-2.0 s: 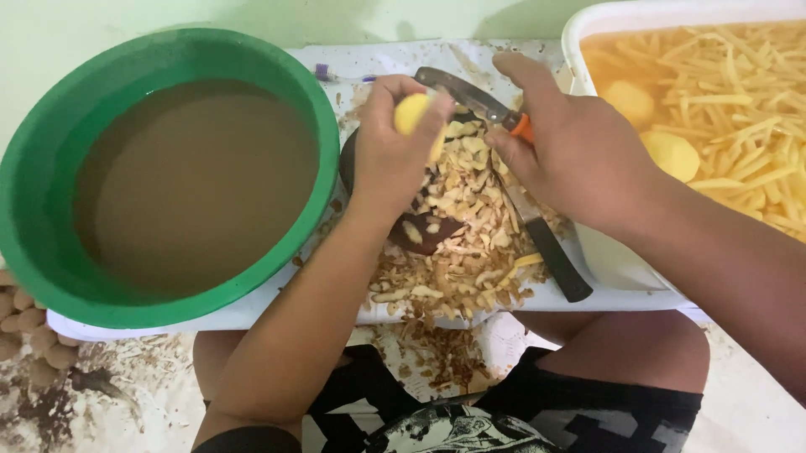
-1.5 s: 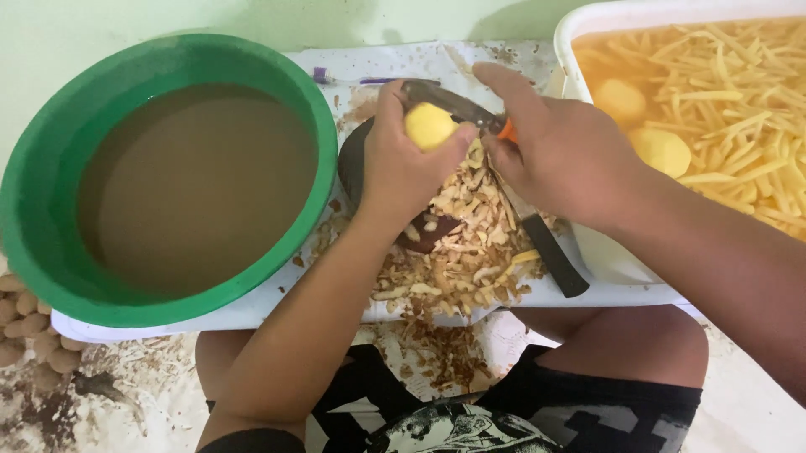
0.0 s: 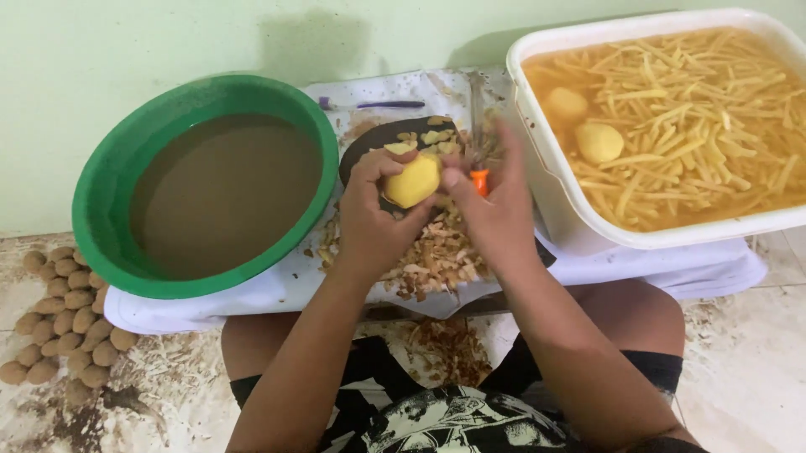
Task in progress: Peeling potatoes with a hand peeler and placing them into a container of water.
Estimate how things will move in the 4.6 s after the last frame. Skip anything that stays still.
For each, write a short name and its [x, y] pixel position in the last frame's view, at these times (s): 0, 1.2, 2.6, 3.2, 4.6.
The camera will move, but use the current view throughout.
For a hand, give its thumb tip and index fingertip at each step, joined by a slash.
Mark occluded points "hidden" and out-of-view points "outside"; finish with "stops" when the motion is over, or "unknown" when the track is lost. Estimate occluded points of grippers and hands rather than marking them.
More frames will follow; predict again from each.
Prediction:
peeled yellow potato: [412, 179] [438, 174] [408, 185] [408, 178] [394, 175]
metal peeler with orange handle: [477, 151] [489, 164] [452, 196] [441, 198] [460, 172]
left hand: [435, 198]/[397, 171] [460, 206]/[436, 142] [433, 195]/[405, 157] [431, 195]/[407, 159] [421, 184]/[393, 154]
right hand: [451, 173]/[500, 118] [456, 195]/[501, 134] [463, 212]/[460, 213] [455, 219]/[463, 208] [472, 197]/[474, 179]

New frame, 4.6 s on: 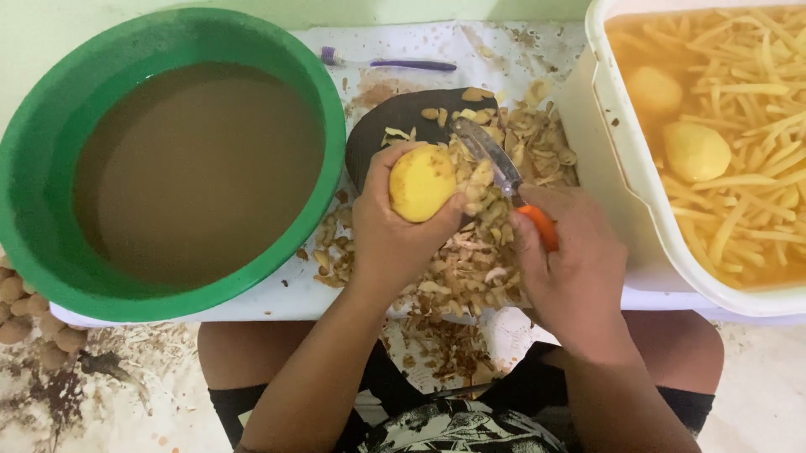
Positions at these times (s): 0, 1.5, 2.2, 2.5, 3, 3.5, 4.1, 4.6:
peeled yellow potato: [422, 182] [454, 205] [436, 187] [445, 198] [452, 207] [428, 188] [446, 203] [418, 176]
metal peeler with orange handle: [508, 182] [526, 168] [488, 222] [490, 208] [522, 158] [489, 207] [498, 192] [481, 222]
left hand: [458, 199]/[422, 153] [488, 227]/[463, 175] [476, 210]/[440, 154] [476, 222]/[445, 166] [492, 233]/[466, 178] [476, 212]/[430, 159] [468, 234]/[451, 172] [428, 196]/[424, 143]
right hand: [521, 218]/[526, 193] [530, 211]/[538, 165] [503, 254]/[511, 207] [502, 239]/[507, 197] [529, 210]/[512, 170] [504, 243]/[506, 209] [510, 224]/[515, 204] [494, 246]/[490, 222]

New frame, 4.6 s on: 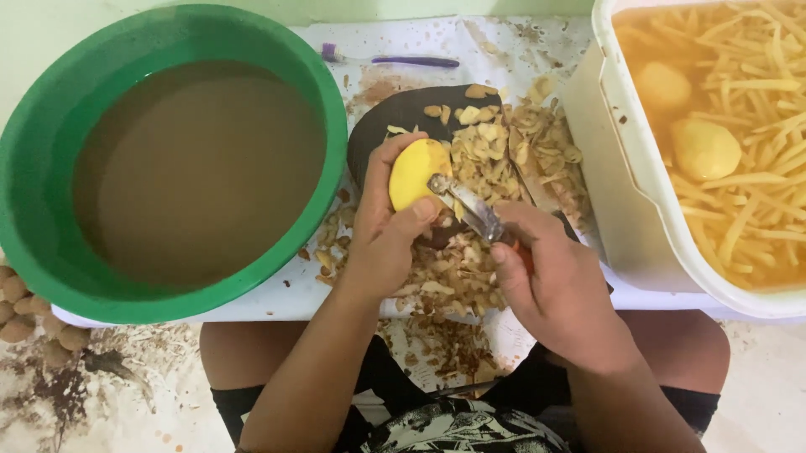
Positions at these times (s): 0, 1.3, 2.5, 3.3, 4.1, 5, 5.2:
peeled yellow potato: [419, 176] [428, 193] [465, 216] [432, 195] stops
metal peeler with orange handle: [484, 223] [484, 229] [513, 203] [488, 231] [488, 217] [477, 231] [477, 227]
left hand: [430, 197]/[425, 143] [438, 220]/[438, 159] [474, 249]/[473, 180] [438, 223]/[433, 163] [430, 212]/[443, 150] [441, 215]/[445, 163] [442, 220]/[441, 160]
right hand: [497, 248]/[493, 223] [501, 267]/[510, 221] [519, 229]/[521, 213] [500, 266]/[511, 216] [497, 255]/[519, 203] [486, 264]/[504, 225] [487, 256]/[503, 237]

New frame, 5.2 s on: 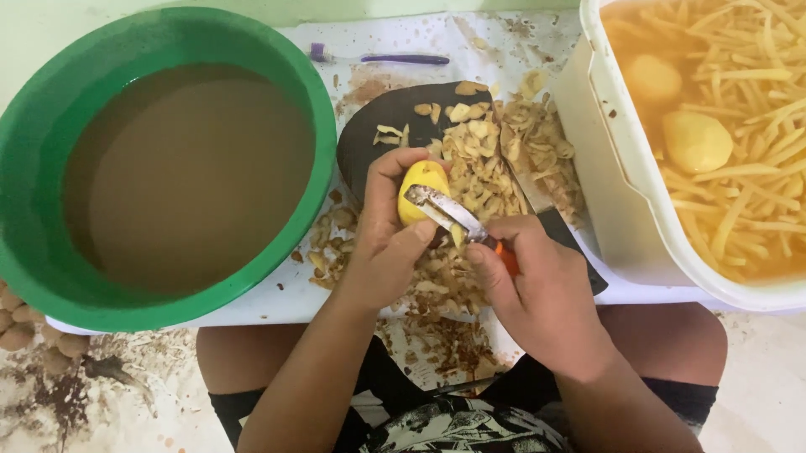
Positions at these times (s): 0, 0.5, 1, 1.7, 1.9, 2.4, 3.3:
peeled yellow potato: [423, 195] [422, 197] [434, 210] [429, 202] [427, 206] [422, 198] [430, 212]
metal peeler with orange handle: [467, 226] [468, 230] [504, 192] [514, 188] [510, 193] [489, 220] [523, 186]
left hand: [430, 221]/[428, 160] [426, 221]/[428, 167] [438, 234]/[445, 177] [429, 227]/[442, 170] [427, 224]/[439, 170] [441, 223]/[428, 161] [443, 240]/[445, 179]
right hand: [478, 256]/[494, 235] [476, 258]/[485, 245] [500, 224]/[518, 167] [517, 231]/[512, 172] [517, 240]/[483, 192] [494, 252]/[509, 216] [524, 221]/[508, 172]

